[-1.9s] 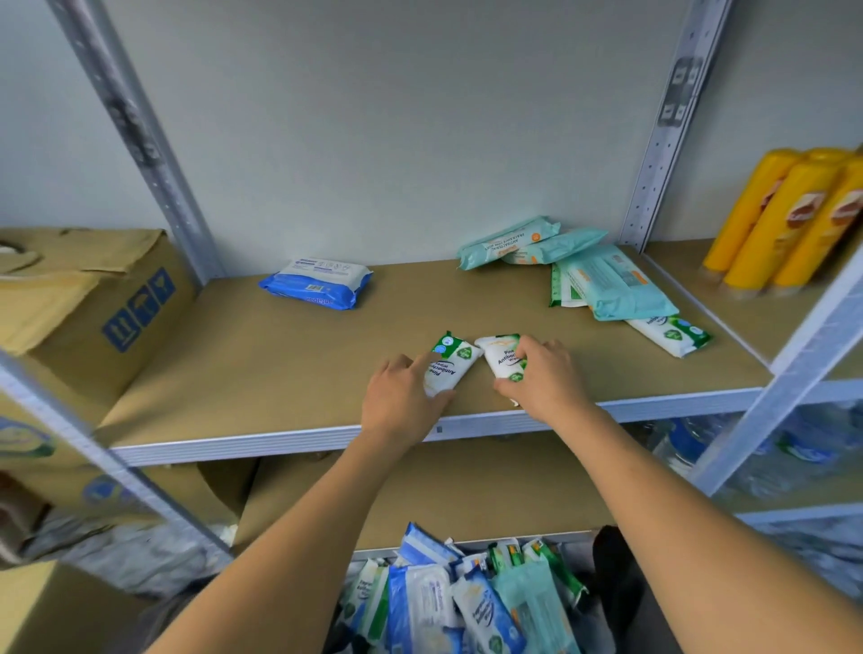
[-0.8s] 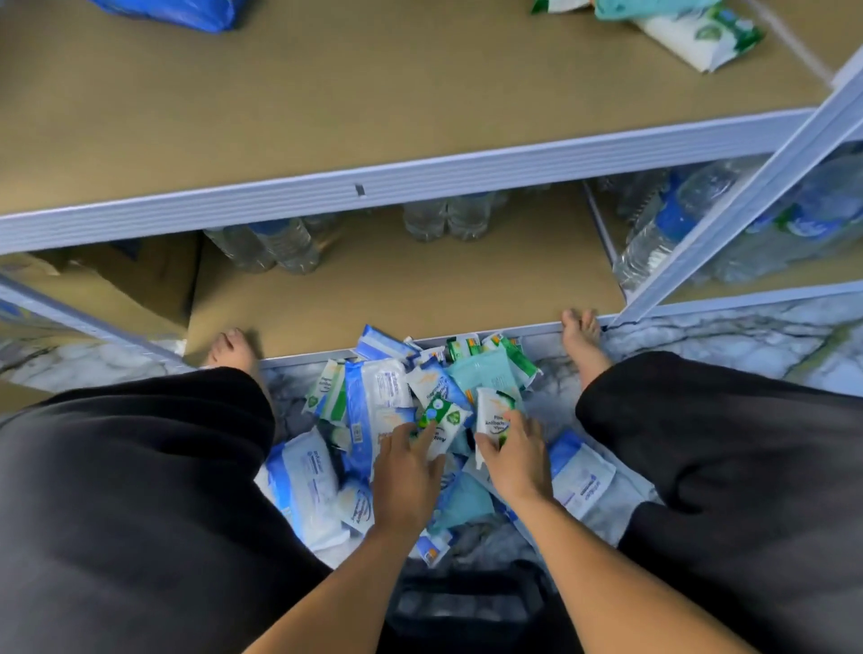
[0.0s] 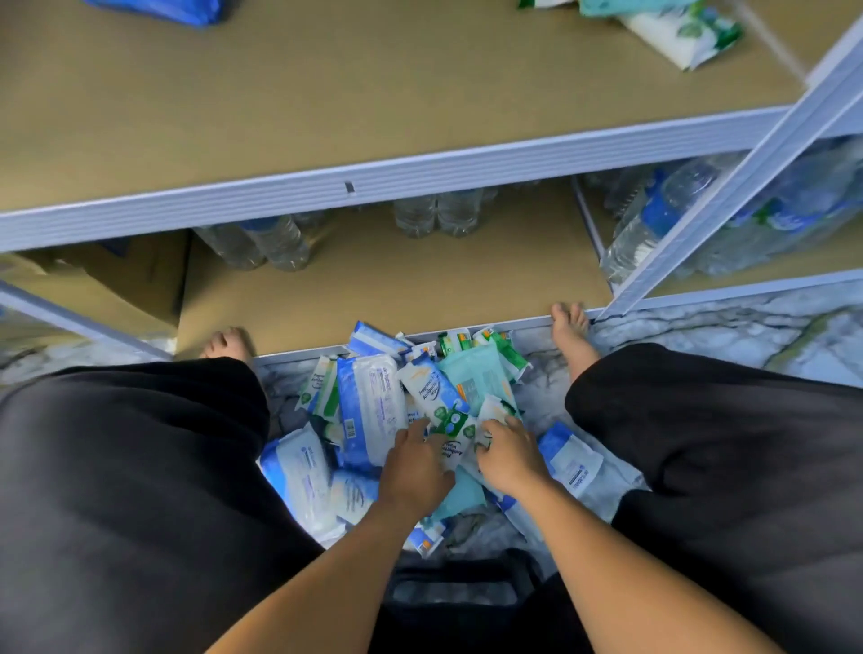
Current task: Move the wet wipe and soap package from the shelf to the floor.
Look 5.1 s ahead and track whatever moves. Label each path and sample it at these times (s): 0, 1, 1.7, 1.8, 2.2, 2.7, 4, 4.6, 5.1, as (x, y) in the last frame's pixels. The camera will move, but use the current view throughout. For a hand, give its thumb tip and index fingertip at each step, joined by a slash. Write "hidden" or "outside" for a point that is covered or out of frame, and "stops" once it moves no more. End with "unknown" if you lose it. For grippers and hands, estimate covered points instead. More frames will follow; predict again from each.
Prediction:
small white and green wipe pack: (453, 434) (440, 453) stops
small white and green wipe pack: (492, 418) (522, 418) hidden hidden hidden hidden hidden hidden hidden
teal wet wipe pack: outside outside outside outside outside (427, 24) (365, 148) (371, 397) (380, 466)
teal wet wipe pack: (631, 5) (631, 5) (631, 5) (631, 5) outside (558, 10) (533, 120) (468, 373) (484, 421)
left hand: (450, 469)/(444, 434) (491, 105)/(475, 56) outside outside outside (408, 24)/outside (419, 138)/(360, 50) (391, 434)/(363, 391) (372, 479)/(360, 451)
right hand: (485, 446)/(482, 429) (614, 73)/(626, 40) outside outside outside (554, 6)/outside (495, 131)/(549, 37) (441, 412)/(479, 353) (450, 489)/(456, 443)

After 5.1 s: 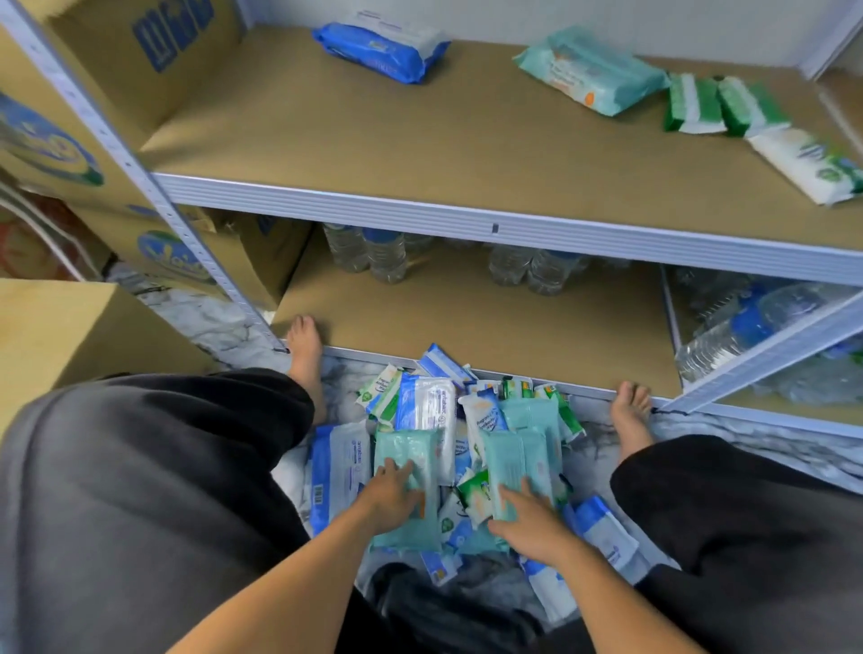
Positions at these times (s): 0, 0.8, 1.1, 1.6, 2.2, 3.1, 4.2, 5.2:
teal wet wipe pack: (591, 71) (591, 71) (591, 71) (591, 71) (587, 105) (566, 158) (460, 413) (467, 423)
blue and white wet wipe pack: (383, 47) (383, 47) (383, 47) (383, 47) (398, 75) (432, 162) (364, 411) (360, 428)
left hand: (418, 487)/(411, 459) (451, 383)/(453, 349) (454, 213)/(455, 189) (462, 86)/(442, 52) (440, 106)/(415, 92) (460, 215)/(434, 156) (377, 429)/(364, 433) (465, 391)/(462, 356)
right hand: (488, 522)/(500, 482) (499, 386)/(503, 347) (550, 202)/(553, 176) (558, 107)/(592, 66) (551, 113)/(581, 91) (537, 190)/(572, 152) (464, 452)/(459, 410) (531, 392)/(537, 359)

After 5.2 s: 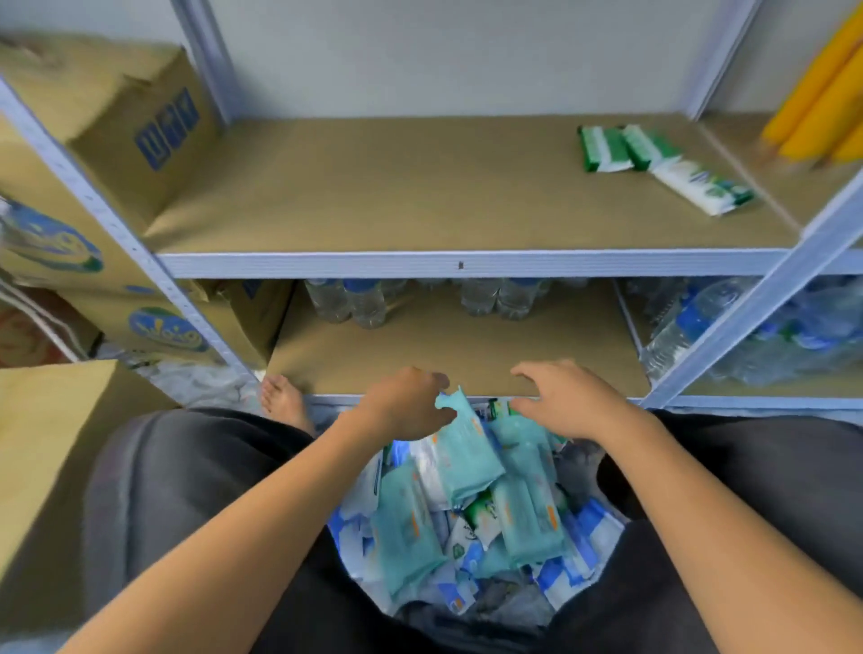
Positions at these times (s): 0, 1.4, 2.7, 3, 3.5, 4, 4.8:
small green pack with white stripe: (604, 148) (592, 167) (453, 453) (456, 452) (448, 458) stops
small white and green wipe pack: (701, 186) (668, 193) (504, 445) (504, 444) (513, 453) stops
left hand: (455, 408)/(448, 379) (612, 172)/(584, 171) (460, 456)/(447, 429) (462, 452)/(449, 425) (495, 363)/(494, 343) (551, 260)/(540, 218) (549, 258)/(543, 206)
right hand: (512, 400)/(513, 372) (675, 203)/(685, 187) (500, 462)/(503, 445) (498, 461)/(504, 445) (526, 405)/(531, 389) (621, 265)/(621, 255) (628, 161)/(655, 157)

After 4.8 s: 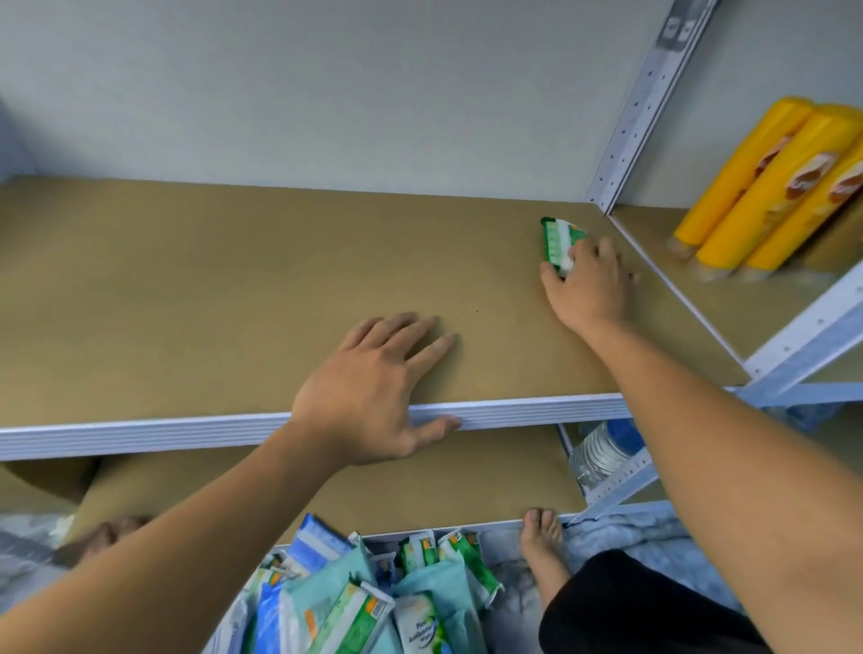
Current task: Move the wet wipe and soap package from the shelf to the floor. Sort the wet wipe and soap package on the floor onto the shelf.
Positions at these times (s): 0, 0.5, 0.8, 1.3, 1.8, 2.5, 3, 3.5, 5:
teal wet wipe pack: outside outside outside outside outside outside outside outside (160, 647)
teal wet wipe pack: (330, 600) (330, 600) (330, 600) (330, 600) (330, 600) (330, 600) (335, 645) (342, 638) (312, 555)
small green pack with white stripe: (564, 245) (544, 294) (537, 366) (436, 615) (434, 621) outside outside outside hidden
left hand: (457, 415)/(448, 331) (455, 418)/(448, 332) (462, 446)/(439, 341) (386, 619)/(369, 521) outside/(296, 651) outside outside outside outside/(166, 605)
right hand: (547, 265)/(576, 260) (531, 317)/(562, 320) (523, 406)/(551, 394) outside/(452, 577) outside/(438, 608) outside/(377, 635) outside outside/(335, 638) (296, 610)/(323, 540)

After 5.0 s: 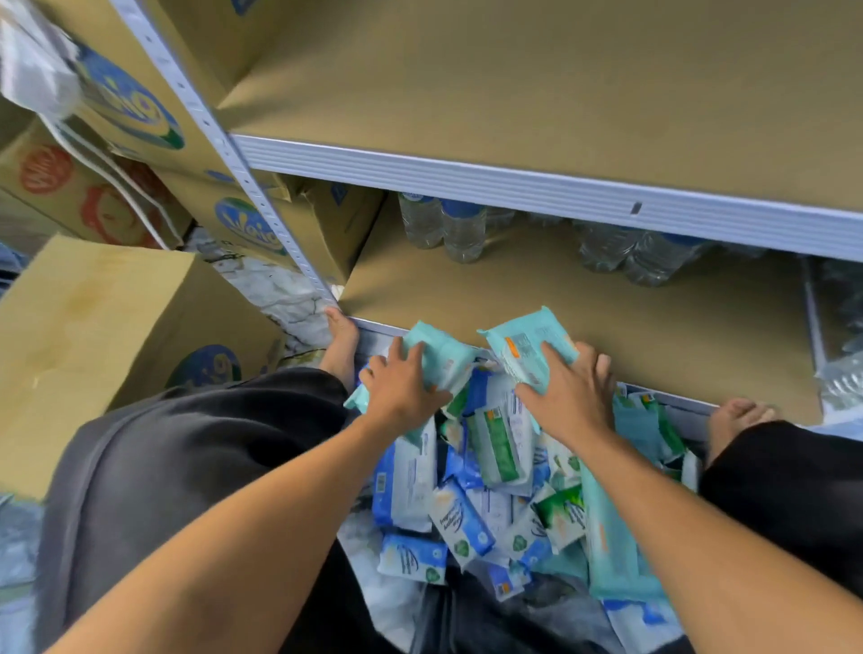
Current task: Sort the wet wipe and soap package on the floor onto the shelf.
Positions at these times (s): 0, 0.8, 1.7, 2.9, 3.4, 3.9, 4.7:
teal wet wipe pack: (425, 368) (421, 292) (424, 285) (426, 296) (418, 291) (413, 289) (392, 275)
teal wet wipe pack: (535, 351) (499, 292) (530, 296) (528, 294) (532, 292) (507, 296) (474, 290)
left hand: (451, 391)/(425, 346) (434, 339)/(418, 296) (419, 278)/(408, 285) (414, 304)/(401, 292) (415, 299)/(392, 294) (409, 304)/(400, 285) (400, 290)/(383, 276)
right hand: (521, 381)/(547, 342) (502, 330)/(508, 301) (555, 293)/(556, 285) (529, 311)/(544, 291) (521, 312)/(532, 291) (515, 311)/(528, 295) (487, 307)/(484, 288)

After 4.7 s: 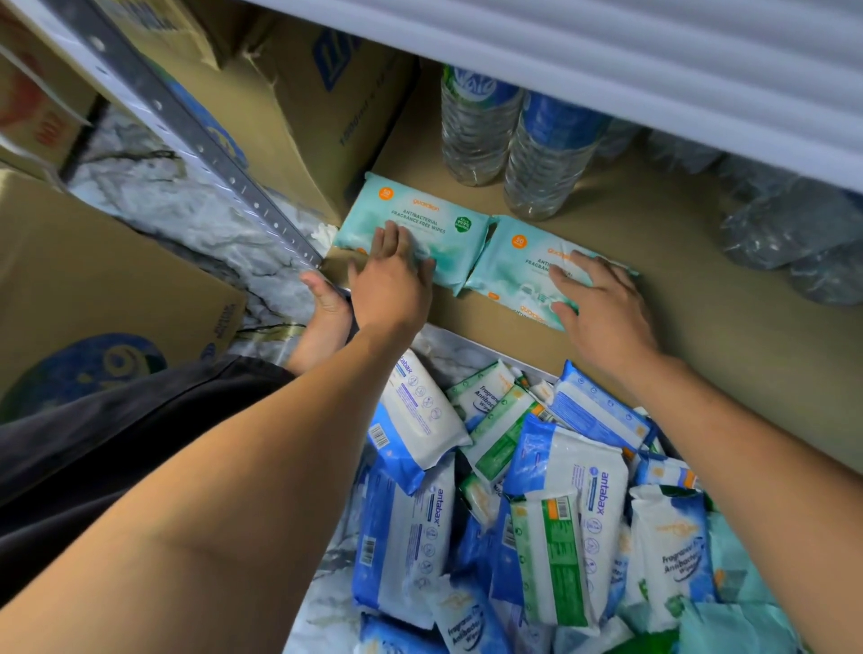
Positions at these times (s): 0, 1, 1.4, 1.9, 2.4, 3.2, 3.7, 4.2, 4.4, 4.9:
teal wet wipe pack: (735, 631) (735, 631) (735, 631) (692, 634) (676, 616) (699, 609) (646, 570) (641, 561) (637, 546) (659, 546)
teal wet wipe pack: (735, 560) (735, 560) (735, 560) (735, 560) (758, 559) (739, 586) (567, 508) (564, 482) (572, 479) (536, 529)
left hand: (423, 258)/(398, 228) (511, 376)/(487, 332) (597, 611)/(578, 527) (751, 627)/(742, 538) (771, 590)/(767, 506) (701, 588)/(683, 596) (522, 575)/(468, 508) (602, 575)/(550, 502) (584, 555)/(570, 466) (513, 547)/(485, 464)
right hand: (560, 307)/(558, 272) (657, 441)/(657, 380) outside/(790, 625) outside outside outside outside/(739, 600) (640, 632)/(710, 580) (661, 628)/(697, 595) (762, 601)/(729, 589)

